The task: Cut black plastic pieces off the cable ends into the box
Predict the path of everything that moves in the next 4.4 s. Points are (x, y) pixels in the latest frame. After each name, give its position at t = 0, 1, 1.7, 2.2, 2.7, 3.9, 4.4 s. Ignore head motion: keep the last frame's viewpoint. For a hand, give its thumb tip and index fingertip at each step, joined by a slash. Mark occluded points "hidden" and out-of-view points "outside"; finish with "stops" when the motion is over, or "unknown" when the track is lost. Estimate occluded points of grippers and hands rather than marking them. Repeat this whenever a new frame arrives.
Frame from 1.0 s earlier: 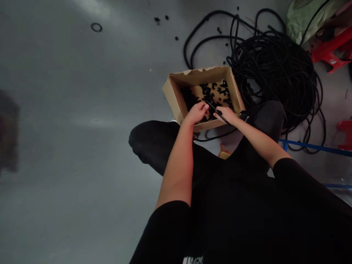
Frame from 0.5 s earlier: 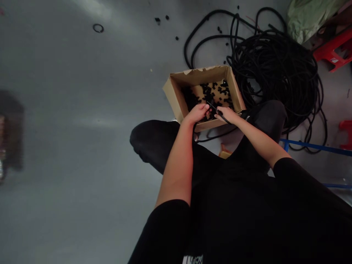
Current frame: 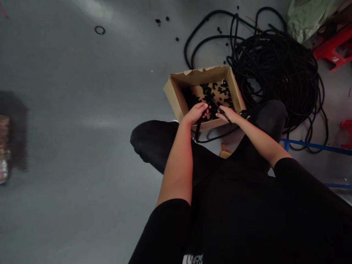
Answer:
left hand: (211, 103)/(208, 108) (216, 105)/(206, 105) (215, 105)/(209, 110) (210, 99)/(205, 104) (217, 108)/(210, 112) (214, 103)/(209, 111) (211, 100)/(207, 107)

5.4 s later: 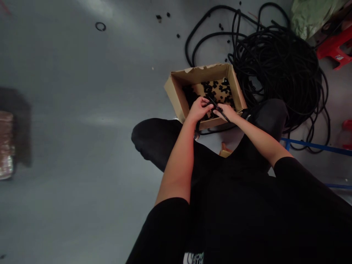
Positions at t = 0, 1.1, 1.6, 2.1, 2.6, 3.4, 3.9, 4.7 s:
left hand: (213, 106)/(207, 103) (212, 103)/(210, 110) (211, 101)/(207, 102) (217, 100)/(205, 103) (216, 105)/(208, 105) (209, 104)/(203, 103) (215, 108)/(207, 105) (219, 107)/(209, 109)

